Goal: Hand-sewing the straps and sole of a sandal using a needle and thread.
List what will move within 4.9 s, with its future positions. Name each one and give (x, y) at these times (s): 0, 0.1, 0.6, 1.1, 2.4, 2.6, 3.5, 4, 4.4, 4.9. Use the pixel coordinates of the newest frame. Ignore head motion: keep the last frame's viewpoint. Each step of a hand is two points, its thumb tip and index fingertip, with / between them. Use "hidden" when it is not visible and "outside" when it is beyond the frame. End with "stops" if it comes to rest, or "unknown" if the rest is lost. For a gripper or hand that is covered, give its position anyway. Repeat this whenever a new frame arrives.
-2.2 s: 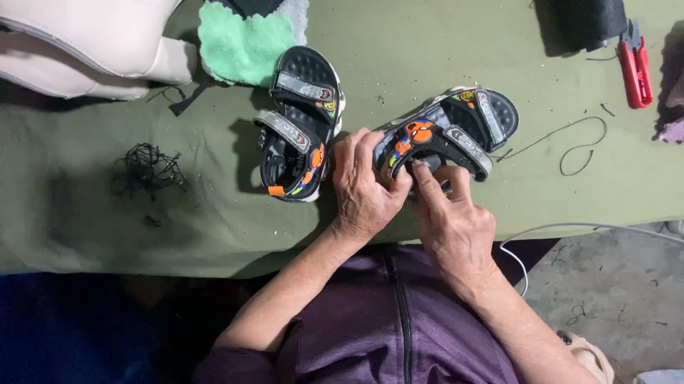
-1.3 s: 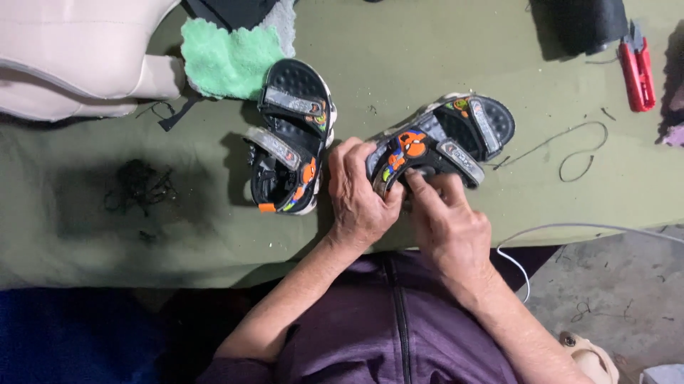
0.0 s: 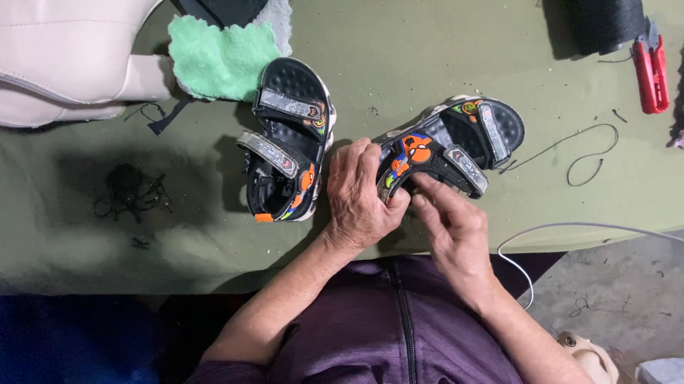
black child's sandal with orange Spider-Man design: (446, 149) (445, 150) (445, 145) (443, 144) (456, 165) (457, 174) (453, 181) (452, 181) (451, 180) (438, 186)
length of black thread: (593, 128) (593, 128) (593, 128) (593, 128) (593, 128) (593, 128) (551, 147) (571, 148) (501, 140) (411, 129)
left hand: (392, 181)/(380, 149) (389, 183)/(379, 151) (390, 178)/(382, 149) (385, 179)/(380, 150) (395, 183)/(386, 158) (399, 191)/(388, 166) (398, 191)/(385, 170) (399, 191)/(385, 168) (399, 194)/(388, 172) (401, 193)/(387, 172)
right hand: (417, 200)/(413, 175) (416, 204)/(412, 179) (415, 202)/(407, 178) (411, 200)/(400, 171) (496, 224)/(497, 252) (613, 161)/(623, 155) (558, 150)/(575, 140) (608, 121)/(621, 126) unknown

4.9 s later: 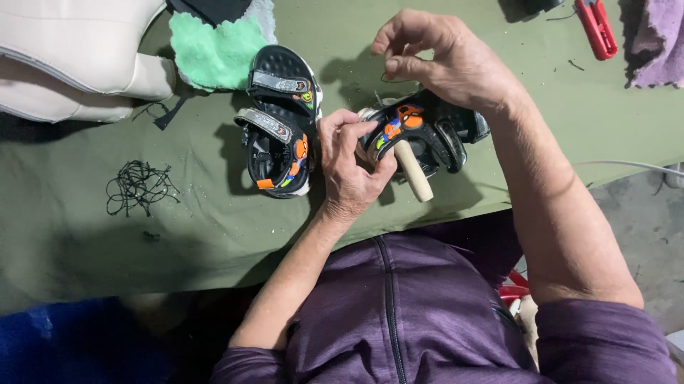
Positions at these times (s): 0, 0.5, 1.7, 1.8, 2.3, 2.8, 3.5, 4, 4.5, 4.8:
black child's sandal with orange Spider-Man design: (419, 130) (416, 129) (419, 129) (418, 129) (416, 130) (411, 129) (431, 120) stops
length of black thread: (387, 79) (374, 91) (387, 96) (386, 95) (378, 91) (379, 75) (392, 70) stops
left hand: (388, 144)/(373, 124) (388, 142)/(370, 118) (386, 140)/(353, 99) (385, 141)/(354, 99) (385, 141)/(353, 97) (387, 136)/(361, 112) (382, 142)/(359, 110) (385, 146)/(369, 105) (386, 146)/(373, 97) (384, 140)/(376, 104)
right hand: (380, 67)/(376, 55) (361, 74)/(350, 68) (395, 77)/(371, 68) (389, 77)/(365, 72) (397, 74)/(353, 74) (411, 61)/(398, 48) (418, 176)/(422, 185) (412, 178)/(424, 186) (407, 180)/(429, 194) (407, 182)/(429, 196)

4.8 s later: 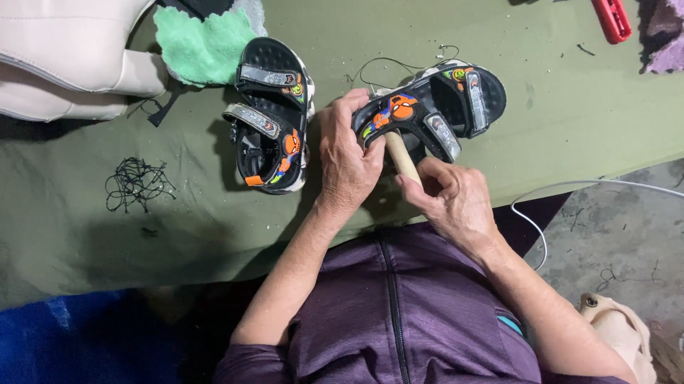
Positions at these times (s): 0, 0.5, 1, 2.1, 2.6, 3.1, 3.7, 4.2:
left hand: (375, 135)/(365, 98) (374, 127)/(365, 103) (374, 120)/(367, 106) (372, 118)/(366, 112) (374, 115)/(366, 110) (379, 134)/(357, 101) (356, 95)/(363, 69) (350, 99)/(364, 83)
right hand: (400, 179)/(424, 193) (401, 186)/(419, 194) (402, 189)/(419, 200) (388, 162)/(394, 143) (389, 161)/(395, 145) (391, 161)/(398, 144) (396, 164)/(399, 142) (396, 163)/(400, 141)

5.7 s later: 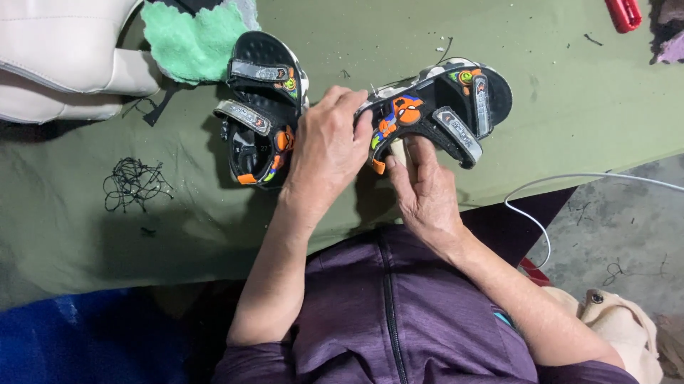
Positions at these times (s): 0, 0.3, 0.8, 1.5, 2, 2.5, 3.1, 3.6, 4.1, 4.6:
black child's sandal with orange Spider-Man design: (432, 111) (435, 112) (436, 113) (420, 112) (425, 116) (424, 140) (432, 138) (436, 140) (439, 136) (425, 152)
sewing awl with wooden handle: (399, 153) (399, 156) (405, 172) (415, 199) stops
length of black thread: (395, 82) (399, 85) (398, 85) (412, 78) (406, 83) (410, 94) (383, 117) (395, 112) (383, 100) hidden
left hand: (365, 110)/(369, 94) (365, 108)/(368, 97) (367, 106)/(367, 94) (367, 116)/(368, 107) (369, 113)/(369, 95) (373, 127)/(372, 110) (374, 139)/(373, 122) (377, 142)/(363, 108) (377, 146)/(371, 133) (380, 157)/(374, 147)
right hand: (385, 157)/(396, 143) (391, 166)/(400, 151) (395, 171)/(399, 139) (439, 93)/(450, 101) (427, 117)/(433, 63) (418, 100)/(391, 73) (370, 97)/(384, 111) (410, 112)/(414, 117) (403, 77)/(414, 87) (351, 99)/(365, 103)

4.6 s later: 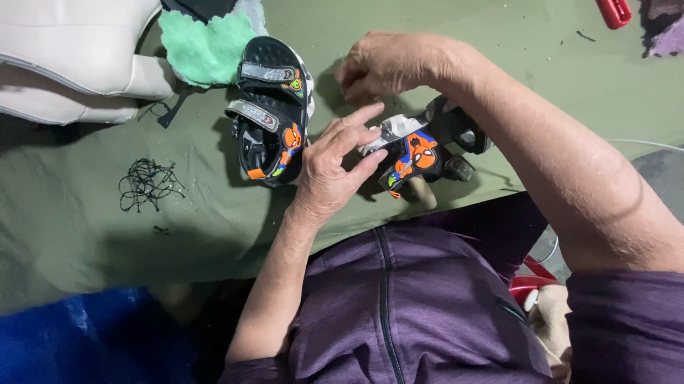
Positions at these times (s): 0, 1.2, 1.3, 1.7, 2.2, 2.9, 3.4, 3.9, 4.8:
black child's sandal with orange Spider-Man design: (425, 143) (434, 119) (434, 117) (436, 114) (438, 117) (441, 122) (437, 121) (437, 119) (426, 117)
sewing awl with wooden handle: (421, 191) hidden hidden (409, 168) (413, 170) (422, 168) (421, 179) (437, 174) (523, 97)
left hand: (382, 149)/(377, 139) (380, 134)/(374, 125) (380, 133)/(375, 126) (378, 130)/(376, 125) (377, 127)/(374, 120) (382, 126)/(371, 111) (382, 123)/(373, 125) (381, 129)/(373, 127) (382, 130)/(368, 129)
right hand: (354, 97)/(367, 101) (403, 176)/(422, 159) (403, 176)/(423, 160) (404, 178)/(412, 164) (406, 180)/(409, 166) (416, 175)/(403, 166) (417, 191)/(417, 159) (433, 186)/(423, 165) (518, 117)/(534, 78)

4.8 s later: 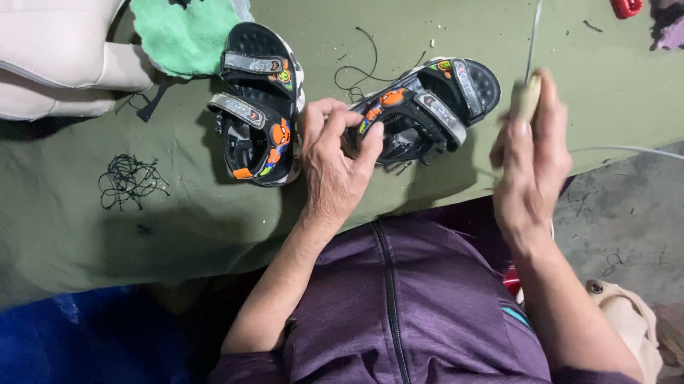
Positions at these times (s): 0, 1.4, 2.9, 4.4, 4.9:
black child's sandal with orange Spider-Man design: (423, 115) (436, 109) (435, 107) (428, 107) (425, 107)
sewing awl with wooden handle: (528, 96) (523, 63) stops
length of black thread: (361, 75) (361, 75) (361, 75) (351, 94) (337, 89)
left hand: (377, 128)/(362, 126) (388, 148)/(367, 122) (386, 149)/(367, 128) (308, 68)/(313, 71) (303, 68)/(307, 72)
right hand: (522, 117)/(540, 75) (411, 136)/(427, 153) (407, 135)/(421, 151) (415, 139)/(411, 137) (398, 134)/(410, 130)

